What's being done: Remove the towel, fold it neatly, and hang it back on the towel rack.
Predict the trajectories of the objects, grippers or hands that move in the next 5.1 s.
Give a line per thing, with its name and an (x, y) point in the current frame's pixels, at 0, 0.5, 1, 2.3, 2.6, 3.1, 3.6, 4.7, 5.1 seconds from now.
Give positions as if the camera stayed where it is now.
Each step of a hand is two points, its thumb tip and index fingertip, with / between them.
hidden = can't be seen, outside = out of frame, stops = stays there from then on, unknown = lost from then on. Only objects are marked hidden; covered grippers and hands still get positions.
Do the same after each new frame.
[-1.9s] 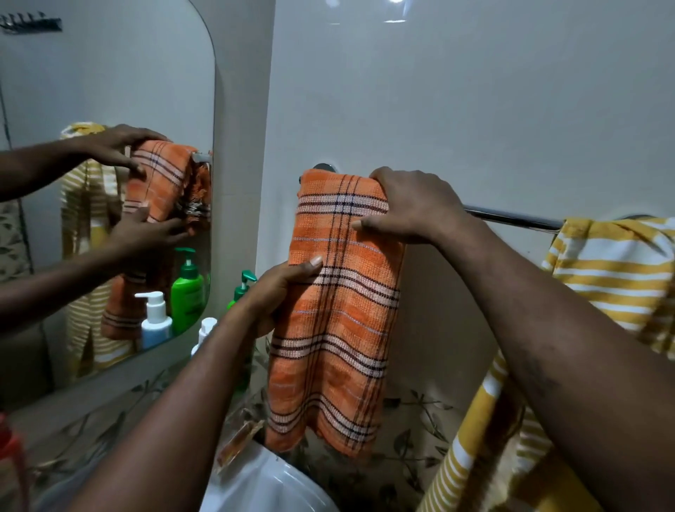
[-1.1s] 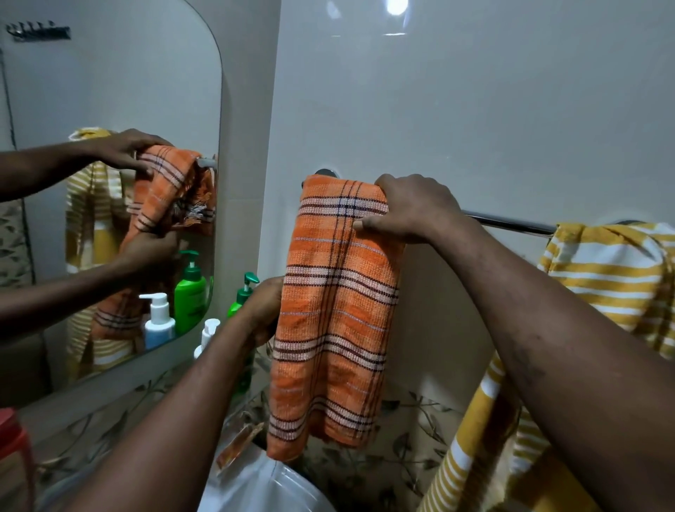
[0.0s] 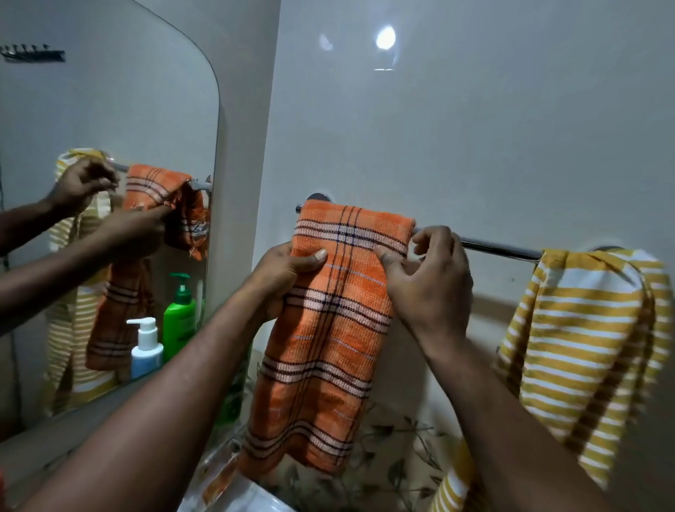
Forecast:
orange plaid towel: (327, 333) (345, 327) (326, 310) (330, 322) (333, 331) (341, 333) (337, 324) (335, 333) (334, 333)
left hand: (325, 259)/(327, 255) (330, 235)/(325, 228) (323, 219)/(325, 201) (316, 294)/(313, 290) (317, 332)/(318, 329) (316, 323)/(298, 346) (312, 317)/(317, 319) (299, 269)/(328, 289) (318, 299)/(322, 298)
right hand: (380, 249)/(418, 246) (393, 220)/(413, 202) (366, 221)/(399, 183) (351, 341)/(360, 321) (357, 341)/(363, 319) (368, 313)/(366, 307) (372, 313)/(373, 308) (352, 298)/(359, 288) (356, 290)/(369, 283)

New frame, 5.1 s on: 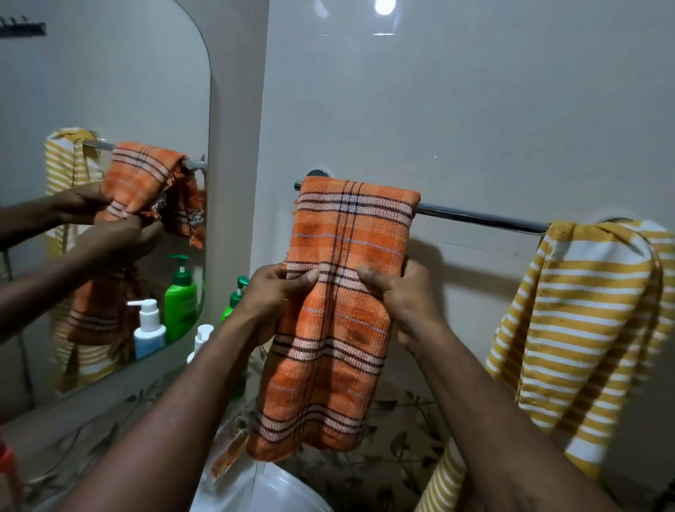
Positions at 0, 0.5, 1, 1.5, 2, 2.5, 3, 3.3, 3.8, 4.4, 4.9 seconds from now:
orange plaid towel: (335, 311) (335, 309) (335, 303) (336, 314) (336, 307) (344, 309) (340, 304) (336, 307) (337, 301) (345, 292) (350, 299)
left hand: (318, 278)/(323, 276) (313, 276)/(313, 269) (304, 313)/(310, 300) (314, 337)/(311, 321) (304, 300)/(314, 303) (312, 343)/(313, 336) (299, 353)/(295, 337) (298, 341)/(302, 332) (298, 347)/(298, 327) (295, 346)/(305, 342) (334, 383)/(323, 355)
right hand: (357, 267)/(370, 261) (337, 339)/(348, 328) (355, 327)/(358, 318) (347, 381)/(348, 360) (379, 306)/(408, 294) (349, 185)/(385, 192) (344, 168)/(385, 203) (325, 175)/(360, 182) (316, 175)/(347, 211) (321, 207)/(352, 196) (318, 215)/(351, 202)

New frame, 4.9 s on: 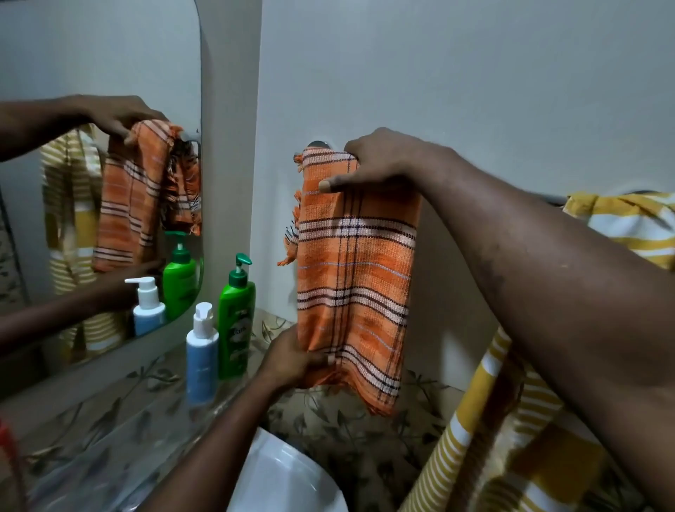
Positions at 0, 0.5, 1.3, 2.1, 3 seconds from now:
orange plaid towel: (353, 274) (349, 283) (338, 277) (351, 264) (350, 270)
left hand: (337, 359)/(325, 331) (312, 216)/(304, 217) (356, 133)/(352, 160) (405, 162)/(363, 167) (323, 231)/(298, 214)
right hand: (320, 186)/(354, 173) (316, 157)/(347, 140) (354, 185)/(384, 162) (318, 287)/(312, 269) (358, 363)/(372, 358)

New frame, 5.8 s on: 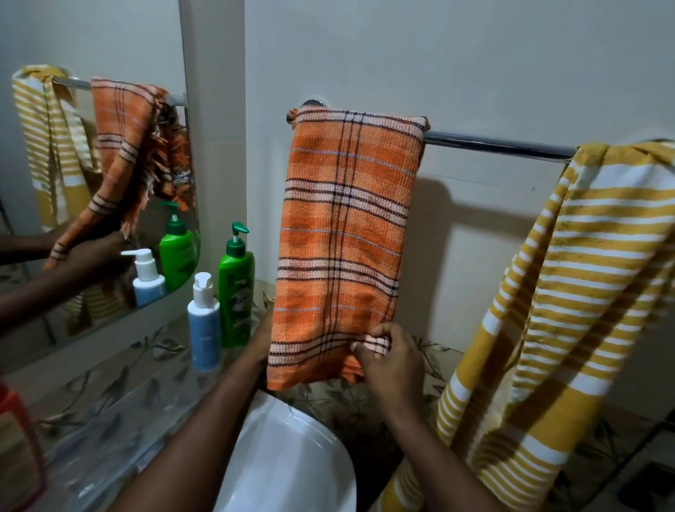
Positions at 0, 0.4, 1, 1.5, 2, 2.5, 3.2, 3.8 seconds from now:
right hand: (352, 345)/(372, 338) (370, 352)/(385, 340) (381, 368)/(384, 345) (342, 371)/(373, 331) (387, 362)/(389, 342) (343, 314)/(348, 316) (343, 359)/(362, 325) (338, 366)/(351, 336)

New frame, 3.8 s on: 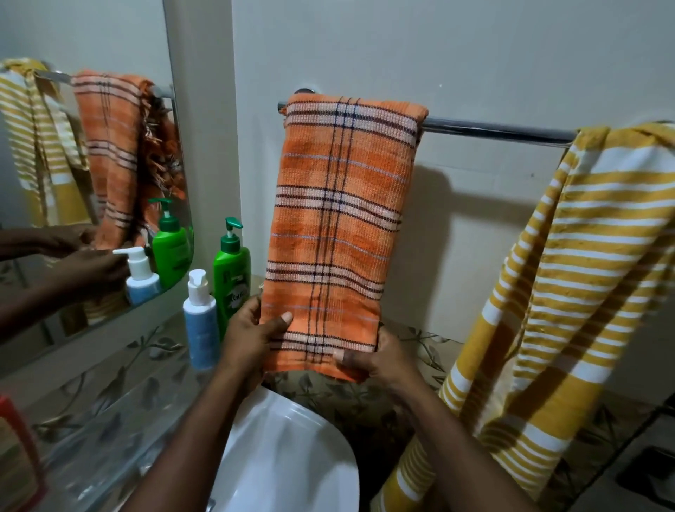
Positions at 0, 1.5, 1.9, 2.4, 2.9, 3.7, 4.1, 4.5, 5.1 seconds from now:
left hand: (289, 319)/(286, 302) (302, 153)/(297, 150) (305, 119)/(299, 118) (332, 101)/(332, 87) (386, 96)/(355, 110) (402, 114)/(339, 119) (381, 107)/(350, 104) (309, 202)/(278, 197) (293, 272)/(293, 292)
right hand: (336, 357)/(349, 327) (368, 154)/(375, 150) (372, 108)/(398, 115) (403, 81)/(426, 94) (362, 132)/(379, 144) (374, 434)/(376, 448) (375, 94)/(399, 19) (366, 159)/(380, 129) (359, 159)/(373, 135)

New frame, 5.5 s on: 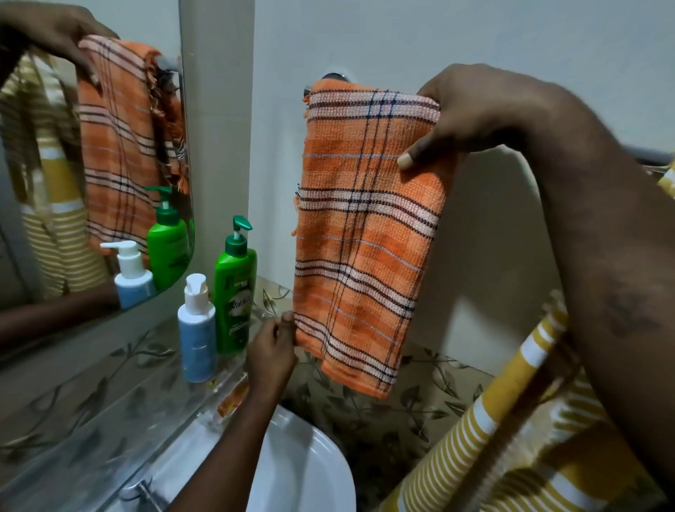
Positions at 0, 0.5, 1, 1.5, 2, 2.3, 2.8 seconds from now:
orange plaid towel: (365, 234) (365, 237) (363, 245) (357, 247) (353, 242) (350, 242) (359, 235)
left hand: (289, 311)/(293, 333) (341, 331)/(355, 334) (292, 334)/(278, 325) (317, 136)/(314, 157) (316, 96)/(308, 138) (341, 89)/(344, 58) (389, 72)/(352, 104)
right hand: (398, 170)/(414, 145) (399, 169)/(414, 144) (390, 167)/(417, 147) (395, 73)/(430, 148) (350, 62)/(395, 117) (352, 56)/(387, 107) (384, 167)/(427, 124)

